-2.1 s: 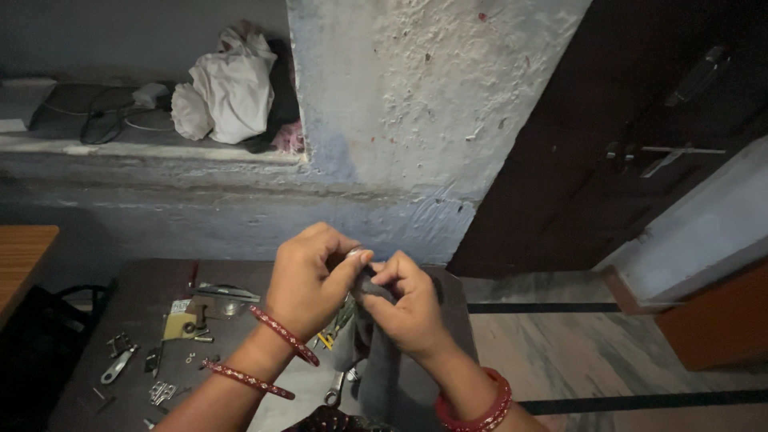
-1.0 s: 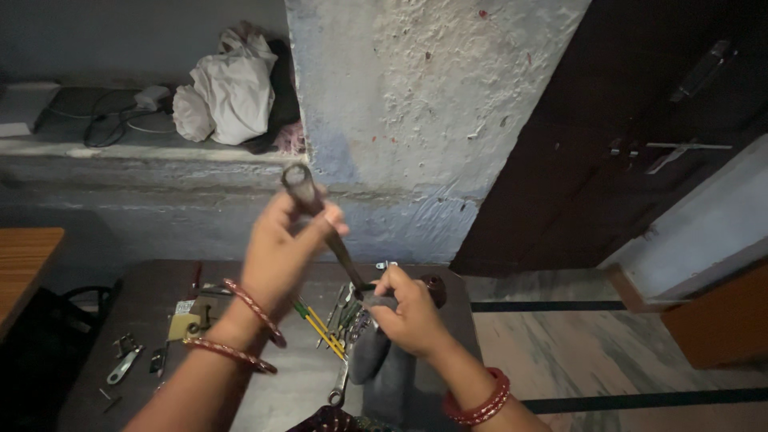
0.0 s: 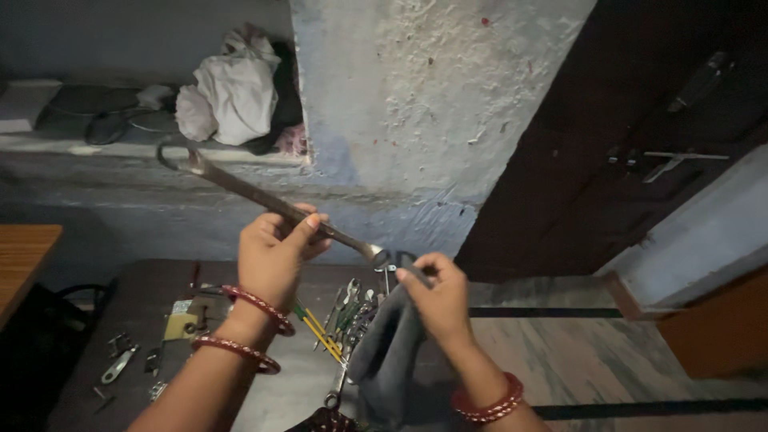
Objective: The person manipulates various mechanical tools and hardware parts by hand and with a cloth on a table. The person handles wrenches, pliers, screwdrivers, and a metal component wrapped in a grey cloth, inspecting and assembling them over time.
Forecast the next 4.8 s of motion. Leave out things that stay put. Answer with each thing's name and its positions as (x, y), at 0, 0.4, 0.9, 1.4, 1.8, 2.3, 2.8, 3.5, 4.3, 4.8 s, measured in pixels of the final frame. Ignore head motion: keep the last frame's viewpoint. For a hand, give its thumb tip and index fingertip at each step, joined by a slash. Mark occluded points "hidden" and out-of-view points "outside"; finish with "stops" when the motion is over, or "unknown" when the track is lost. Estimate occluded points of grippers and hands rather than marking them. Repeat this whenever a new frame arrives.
long double-ended ring wrench: (278, 206) (281, 219) (287, 224) (332, 216) (339, 228) (338, 227) (312, 196) (363, 198) (323, 182) (316, 184)
grey cloth: (390, 342) (394, 337) (385, 338) (392, 321) (394, 322) (396, 327) (398, 338) (379, 320) (324, 359) (325, 357)
left hand: (312, 218)/(314, 213) (309, 222)/(308, 218) (324, 227)/(325, 222) (361, 223)/(362, 214) (363, 229)/(359, 224) (340, 204)/(347, 219) (327, 175)/(335, 177) (392, 182)/(402, 188) (380, 207)/(381, 214) (371, 208)/(372, 216)
right hand: (402, 275)/(411, 269) (401, 276)/(405, 267) (402, 261)/(406, 252) (431, 236)/(424, 243) (451, 231)/(439, 232) (433, 240)/(432, 227) (441, 230)/(441, 226) (414, 195)/(420, 189) (275, 316)/(302, 250) (291, 328)/(296, 267)

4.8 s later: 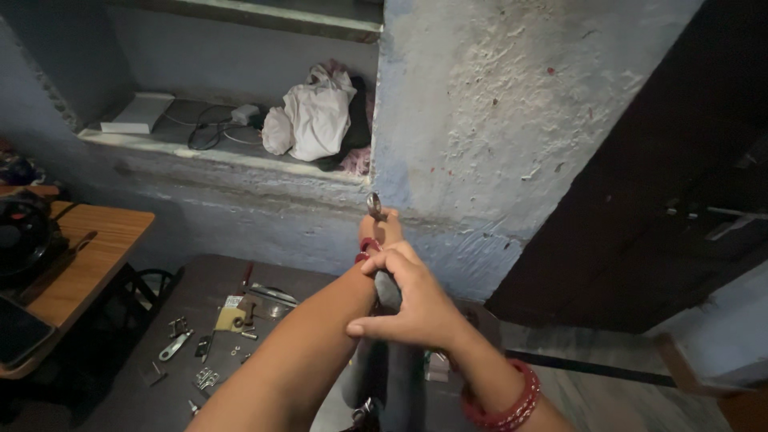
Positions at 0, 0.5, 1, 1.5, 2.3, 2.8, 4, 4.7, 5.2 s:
long double-ended ring wrench: (376, 214) (391, 225) (390, 245) (388, 250) (392, 224) (415, 235) (482, 223) (475, 223) (470, 209)
grey cloth: (386, 358) (405, 338) (454, 326) (421, 307) (447, 277) (441, 285) (438, 283) (416, 304) (421, 308)
left hand: (422, 241)/(422, 249) (410, 218)/(411, 225) (397, 226)/(410, 234) (405, 229)/(422, 237) (401, 206)/(413, 210) (420, 222)/(435, 223) (431, 249)/(440, 262) (409, 252)/(413, 259) (404, 236)/(435, 250)
right hand: (360, 327)/(370, 275) (452, 230)/(454, 239) (497, 232)/(486, 243) (443, 233)/(445, 238) (487, 238)/(480, 226) (479, 227)/(478, 220) (449, 244)/(444, 253) (424, 280)/(425, 277) (416, 288)/(416, 287)

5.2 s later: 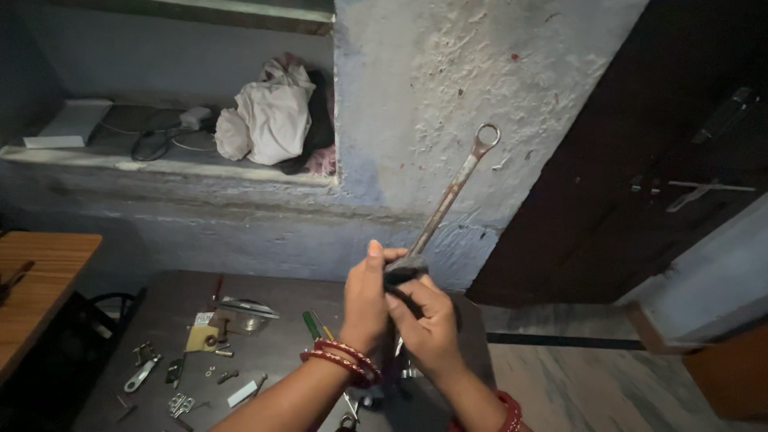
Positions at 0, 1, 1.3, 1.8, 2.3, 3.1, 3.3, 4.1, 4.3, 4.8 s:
long double-ended ring wrench: (440, 211) (411, 194) (430, 224) (440, 236) (443, 247) (430, 268) (429, 265) (424, 262) (425, 270) (438, 282)
grey cloth: (397, 322) (386, 348) (395, 324) (405, 343) (409, 339) (457, 329) (454, 329) (450, 318) (446, 322) (462, 301)
left hand: (372, 247)/(407, 257) (399, 223)/(411, 223) (411, 251)/(423, 246) (414, 269)/(425, 255) (418, 280)/(429, 262) (403, 289)/(414, 279) (394, 289)/(410, 276) (387, 284)/(402, 268) (403, 291)/(408, 283) (418, 299)/(417, 319)
right hand: (389, 301)/(389, 300) (398, 315)/(409, 312) (451, 266)/(454, 263) (429, 279)/(428, 266) (452, 258)/(458, 251) (495, 242)/(497, 232) (498, 250)/(497, 241) (505, 242)/(500, 233) (503, 241)/(488, 235) (527, 238)/(500, 221)

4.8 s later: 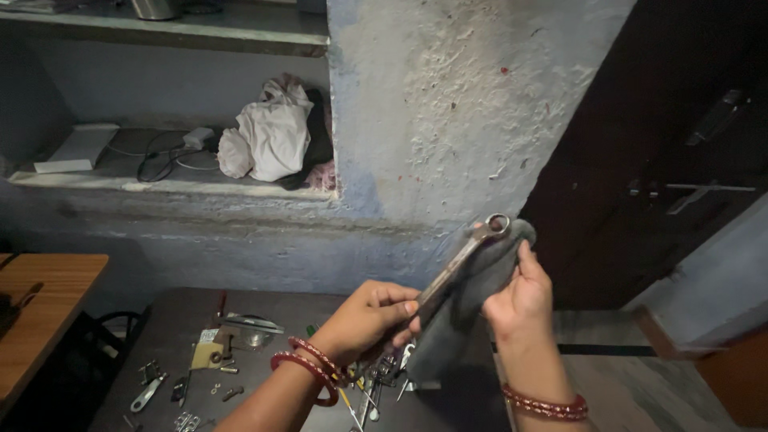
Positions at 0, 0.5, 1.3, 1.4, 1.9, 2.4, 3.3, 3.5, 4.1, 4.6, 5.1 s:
long double-ended ring wrench: (437, 288) (438, 301) (429, 283) (426, 281) (440, 274) (419, 271) (357, 273) (345, 264) (410, 285) (448, 286) (447, 266)
grey cloth: (462, 306) (454, 319) (451, 338) (448, 351) (437, 355) (425, 354) (410, 389) (419, 376) (444, 342) (440, 328) (411, 364)
left hand: (417, 305)/(417, 325) (428, 308)/(445, 312) (405, 306)/(419, 288) (395, 303)/(411, 281) (404, 307)/(428, 271) (424, 261)/(419, 227) (333, 202)/(322, 212) (305, 199)/(299, 211) (369, 299)/(360, 314) (416, 314)/(428, 329) (415, 292)/(415, 303)
right hand: (524, 240)/(496, 224) (490, 255)/(493, 232) (512, 236)/(495, 252) (507, 236)/(493, 254) (472, 245)/(461, 255) (414, 290)/(415, 282) (400, 356)/(402, 345) (420, 327)/(416, 317) (501, 246)/(497, 245) (512, 250)/(490, 255) (425, 280)/(426, 277)

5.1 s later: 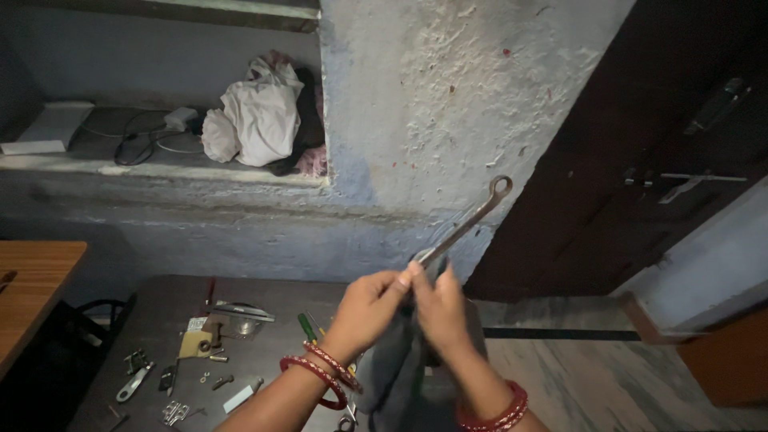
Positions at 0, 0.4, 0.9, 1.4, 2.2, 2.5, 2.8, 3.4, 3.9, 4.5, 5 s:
long double-ended ring wrench: (437, 250) (419, 281) (390, 331) (386, 336) (377, 339) (373, 337) (368, 331) (349, 333) stops
grey cloth: (398, 348) (391, 371) (413, 389) (427, 389) (424, 399) (423, 392) (424, 394) (424, 402) (406, 407) (353, 378) (354, 394)
left hand: (403, 276)/(403, 287) (386, 295)/(383, 302) (381, 343)/(377, 346) (375, 357)/(376, 354) (369, 370)/(369, 363) (367, 377)/(367, 363) (363, 378)/(361, 363) (329, 365)/(326, 364) (245, 363)/(239, 364) (225, 354)/(224, 345) (233, 349)/(224, 348)
right hand: (414, 265)/(415, 261) (403, 308)/(398, 299) (436, 376)/(433, 369) (447, 378)/(444, 374) (437, 416)/(438, 419) (440, 392)/(443, 415) (440, 407)/(447, 409) (443, 400)/(450, 412) (420, 401)/(423, 426) (369, 361)/(371, 377) (368, 420)/(370, 394)

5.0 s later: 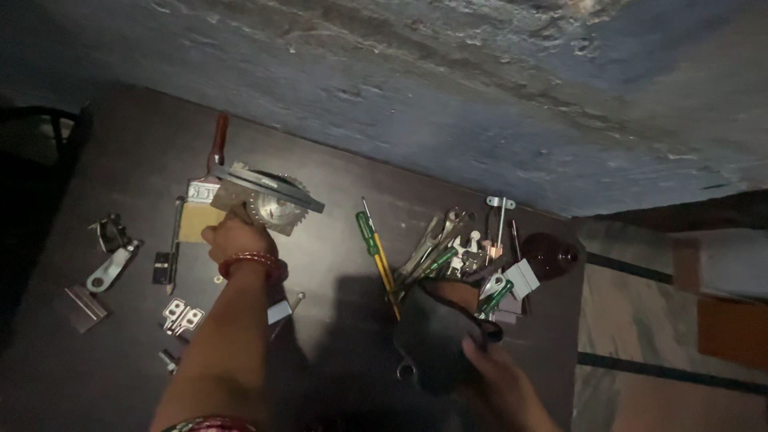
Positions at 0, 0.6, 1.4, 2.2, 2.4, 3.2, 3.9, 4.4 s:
grey cloth: (442, 336) (474, 323) outside outside outside outside outside outside
large rusty bolt: (241, 215) (344, 256) (603, 329) (751, 340) (732, 335) outside outside outside
left hand: (258, 223)/(244, 216) (336, 258)/(340, 254) (663, 375)/(686, 372) outside outside outside outside outside
right hand: (463, 379)/(467, 344) (523, 331)/(498, 326) (691, 394)/(678, 348) outside outside outside outside outside

